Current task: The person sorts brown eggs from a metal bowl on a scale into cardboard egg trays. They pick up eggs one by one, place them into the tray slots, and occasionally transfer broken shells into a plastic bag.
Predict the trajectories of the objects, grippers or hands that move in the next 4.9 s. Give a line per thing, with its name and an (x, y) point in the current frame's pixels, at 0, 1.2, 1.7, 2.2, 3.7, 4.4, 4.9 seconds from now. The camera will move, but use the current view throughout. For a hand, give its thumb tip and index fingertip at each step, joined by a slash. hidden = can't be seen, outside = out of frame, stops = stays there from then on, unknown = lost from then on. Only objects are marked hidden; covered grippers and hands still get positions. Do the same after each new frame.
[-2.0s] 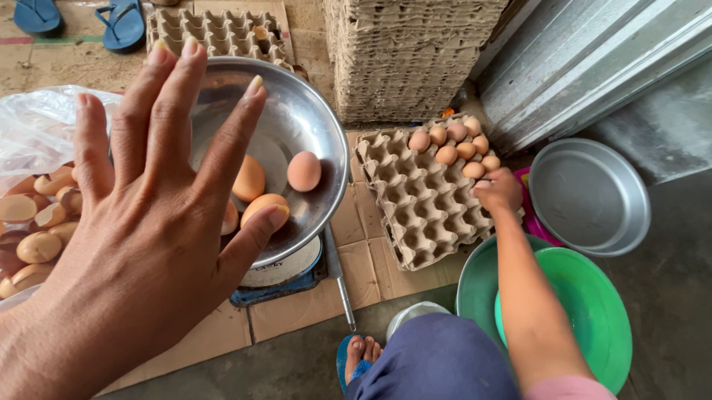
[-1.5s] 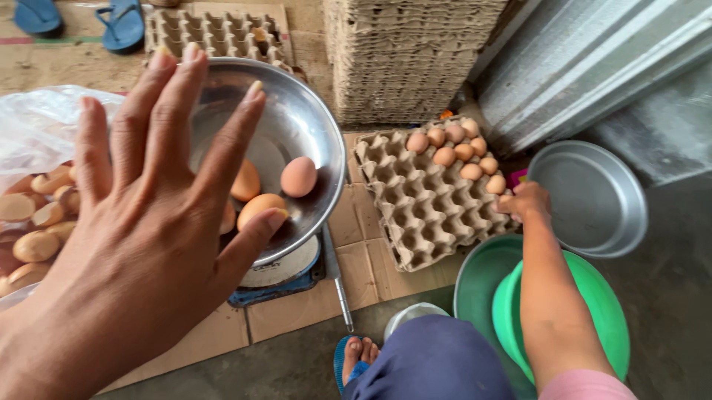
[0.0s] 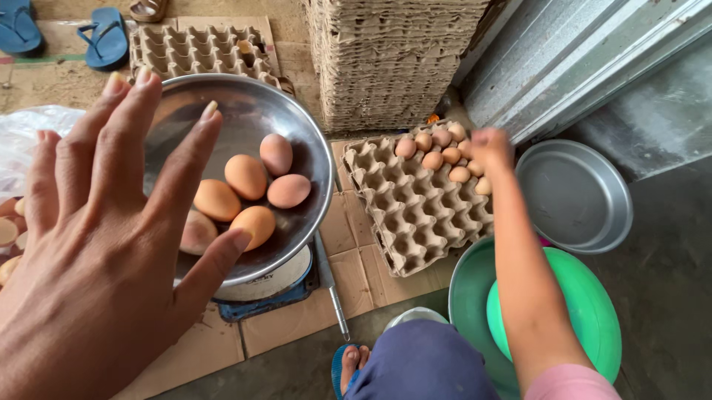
reddish-brown egg: hidden (380, 73) (213, 150) (225, 146) stops
small tan egg: hidden (409, 103) (233, 118) (262, 140) stops
round tan egg: hidden hidden hidden hidden (267, 82) (179, 170) (193, 170)
orange-brown egg: hidden hidden hidden hidden (215, 103) (151, 193) (166, 196)
left hand: (237, 236)/(201, 114) (203, 198)/(131, 61) (167, 222)/(59, 56) (187, 234)/(115, 94) (179, 191)/(67, 27) (138, 228)/(8, 62) (182, 209)/(118, 71)
right hand: (454, 141)/(467, 129) (394, 90)/(386, 72) (228, 163)/(207, 142) (448, 103)/(451, 90) (258, 127)/(222, 87) (174, 209)/(122, 198) (396, 144)/(415, 130)

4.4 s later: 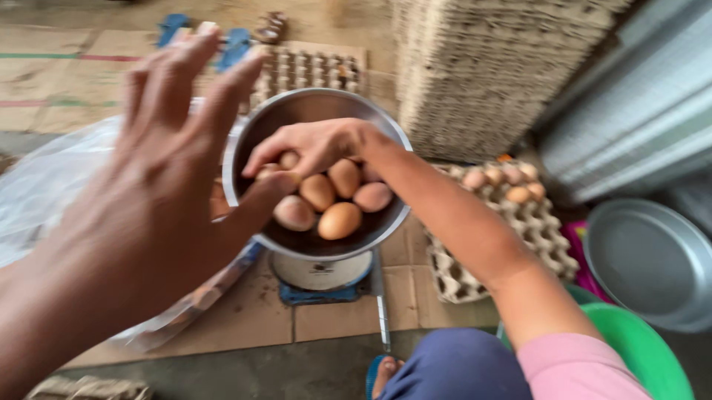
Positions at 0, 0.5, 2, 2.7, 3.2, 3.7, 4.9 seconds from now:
oval brown egg: hidden hidden (298, 118) (274, 143) stops
pinkish-brown egg: hidden (474, 178) (323, 98) (304, 117) (303, 127) stops
left hand: (278, 191)/(246, 59) (302, 186)/(292, 74) (291, 141)/(248, 4) (277, 158)/(231, 13) (284, 162)/(271, 49) (328, 169)/(324, 71) (300, 150)/(264, 27)
right hand: (278, 190)/(241, 174) (464, 177)/(486, 167) (304, 127)/(294, 105) (299, 126)/(295, 105) (500, 128)/(505, 122) (516, 192)/(532, 186) (342, 126)/(341, 97)

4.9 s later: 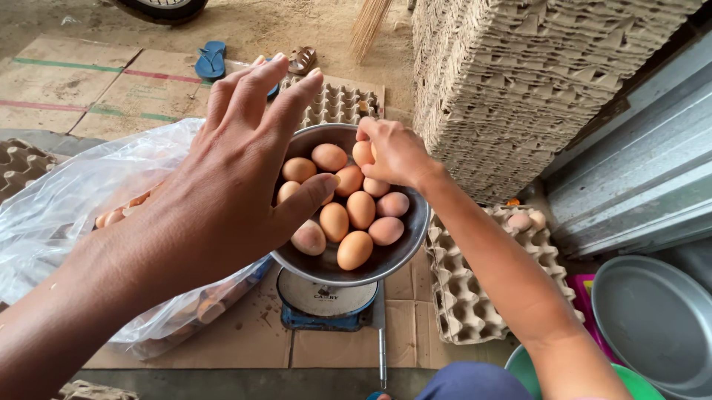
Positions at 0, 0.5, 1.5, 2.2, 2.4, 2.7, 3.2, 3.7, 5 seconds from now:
cardboard egg tray: (495, 274) (495, 274) (495, 274) (495, 274) (495, 274) (495, 274) (495, 274) (495, 274) (586, 184)
pale cream egg: (536, 219) (536, 219) (534, 224) (537, 193) (429, 208) (321, 259) (308, 259) stops
pale pink egg: (520, 222) hidden hidden (552, 218) (462, 201) (348, 240) (380, 250) (372, 248) (372, 248)
left hand: (329, 185)/(311, 78) (328, 192)/(304, 78) (326, 184)/(324, 99) (345, 175)/(340, 81) (359, 174)/(347, 75) (337, 206)/(321, 92) (310, 224)/(296, 105) (374, 296)/(401, 194) (143, 195)/(126, 117)
right hand: (362, 161)/(364, 134) (397, 178)/(385, 151) (536, 218)/(543, 221) (532, 198)/(543, 186) (446, 228)/(437, 192) (323, 277)/(335, 241) (374, 268)/(367, 232) (617, 290)/(632, 276) (667, 196)/(655, 192)

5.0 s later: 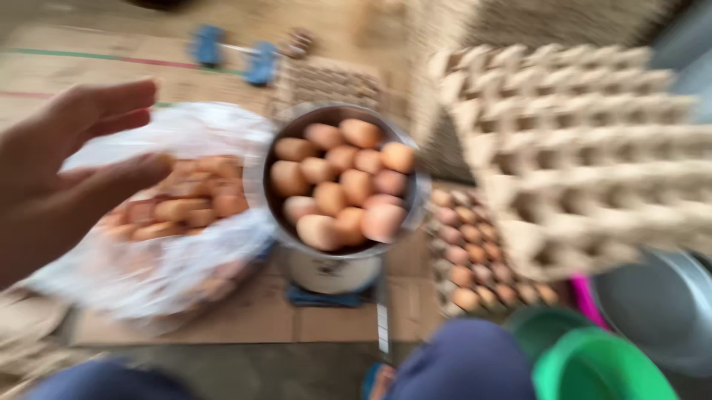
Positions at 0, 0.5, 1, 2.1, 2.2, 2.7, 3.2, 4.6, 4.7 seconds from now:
cardboard egg tray: (584, 156) (75, 4) outside (2, 196) (3, 198) outside hidden hidden hidden
left hand: (163, 164)/(142, 90) outside outside outside outside outside unknown
right hand: (663, 163)/(652, 161) outside (10, 87)/(8, 76) (32, 239)/(79, 225) (37, 246)/(73, 237) (18, 297)/(31, 243) (291, 107)/(283, 88) (456, 268)/(467, 270) (444, 269)/(461, 265)

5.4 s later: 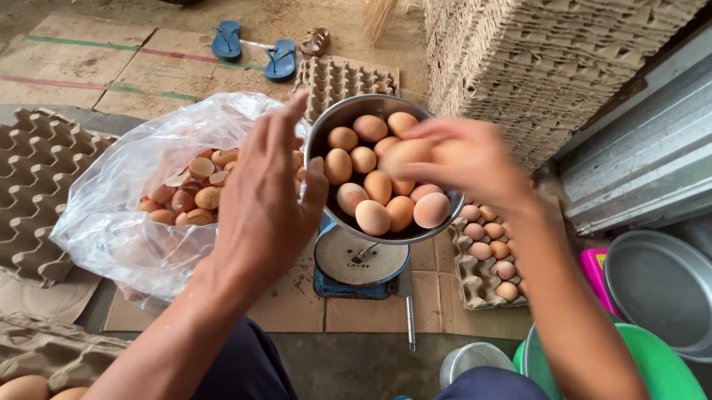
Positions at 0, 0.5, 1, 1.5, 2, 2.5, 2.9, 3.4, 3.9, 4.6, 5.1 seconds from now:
brown egg: (406, 158) (338, 176) stops
tan egg: (451, 153) (380, 129) (393, 162) stops
pink egg: hidden hidden hidden hidden hidden hidden hidden (486, 163) (431, 175) stops
pinkish-tan egg: hidden hidden hidden hidden hidden (521, 252) (523, 223) (528, 165) (473, 143) (369, 171) (369, 171)
left hand: (315, 165)/(299, 93) (306, 172)/(287, 95) (385, 222)/(392, 137) (460, 304)/(477, 167) (438, 294)/(458, 170) (400, 265)/(411, 157) (397, 255)/(408, 151) (387, 242)/(399, 141) (347, 236)/(361, 125) (337, 242)/(353, 135) (381, 252)/(412, 152)
right hand: (413, 177)/(416, 146) (354, 144)/(362, 132) (385, 165)/(393, 132) (478, 248)/(494, 243) (465, 247)/(486, 242) (533, 243)/(528, 240) (464, 221)/(473, 216) (496, 175)/(495, 156) (435, 161)/(437, 135) (453, 153)/(457, 116) (497, 294)/(516, 285)

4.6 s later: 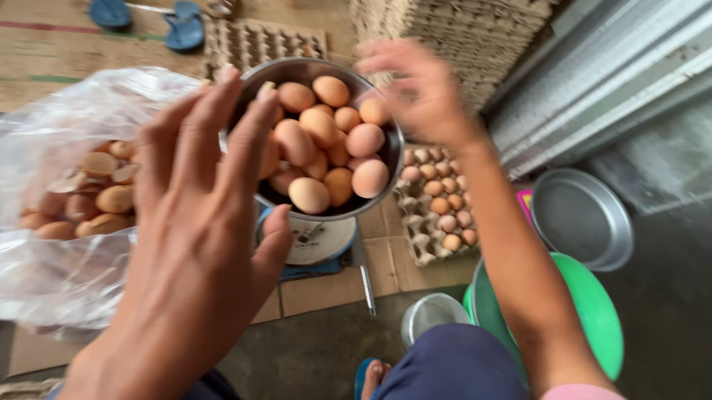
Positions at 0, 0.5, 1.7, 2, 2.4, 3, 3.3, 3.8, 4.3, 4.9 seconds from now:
light brown egg: hidden hidden (480, 156) (338, 56) (339, 66) (332, 98) stops
orange-brown egg: hidden hidden hidden hidden hidden hidden hidden (452, 206) (436, 186) (394, 134)
left hand: (271, 223)/(264, 101) (321, 225)/(335, 115) (283, 187)/(259, 76) (278, 184)/(251, 66) (293, 189)/(273, 59) (320, 204)/(316, 77) (326, 210)/(330, 88) (337, 209)/(349, 100) (329, 192)/(331, 77) (306, 180)/(298, 58)
right hand: (383, 114)/(382, 75) (441, 245)/(457, 233) (446, 152)/(456, 144) (304, 84)/(304, 65) (325, 83)/(320, 66) (417, 83)/(413, 60) (440, 198)/(446, 189) (451, 192)/(460, 195) (418, 185)/(430, 180) (362, 161)/(363, 132)

